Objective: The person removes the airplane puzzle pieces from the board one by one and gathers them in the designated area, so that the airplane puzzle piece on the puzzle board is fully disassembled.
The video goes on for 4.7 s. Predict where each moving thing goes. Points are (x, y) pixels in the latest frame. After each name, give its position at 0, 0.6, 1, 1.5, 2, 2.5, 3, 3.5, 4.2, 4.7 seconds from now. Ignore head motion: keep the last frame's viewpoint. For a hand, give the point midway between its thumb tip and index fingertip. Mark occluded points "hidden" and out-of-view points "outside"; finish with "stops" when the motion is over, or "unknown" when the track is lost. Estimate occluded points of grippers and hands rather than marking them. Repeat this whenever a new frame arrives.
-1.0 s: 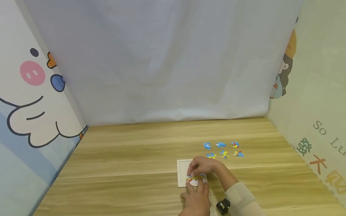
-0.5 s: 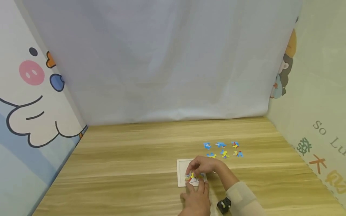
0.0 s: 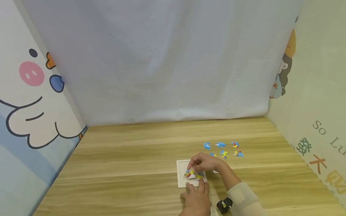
yellow, red and white puzzle piece: (191, 174) (200, 170) (213, 167) (227, 164) (231, 167) (229, 168) (229, 168) hidden hidden (230, 168)
left hand: (205, 187) (206, 188) (206, 189) (206, 190) (205, 190) (205, 190) (206, 190) (204, 191) (204, 188) (191, 181)
right hand: (188, 167) (199, 162) (210, 160) (223, 157) (226, 161) (226, 161) (221, 159) (211, 160) (203, 164) (198, 167)

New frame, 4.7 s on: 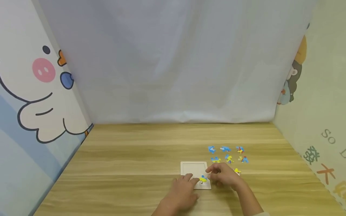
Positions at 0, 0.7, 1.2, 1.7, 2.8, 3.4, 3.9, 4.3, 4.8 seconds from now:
blue, yellow and white corner puzzle piece: (203, 180) (203, 180) (202, 180) (202, 180) (207, 177) (221, 175) (231, 171) (240, 171) (247, 172)
left hand: (195, 183) (187, 176) stops
right hand: (203, 170) (200, 176) (200, 177) (200, 175) (204, 169) (216, 167) (226, 163) (235, 162) (241, 164)

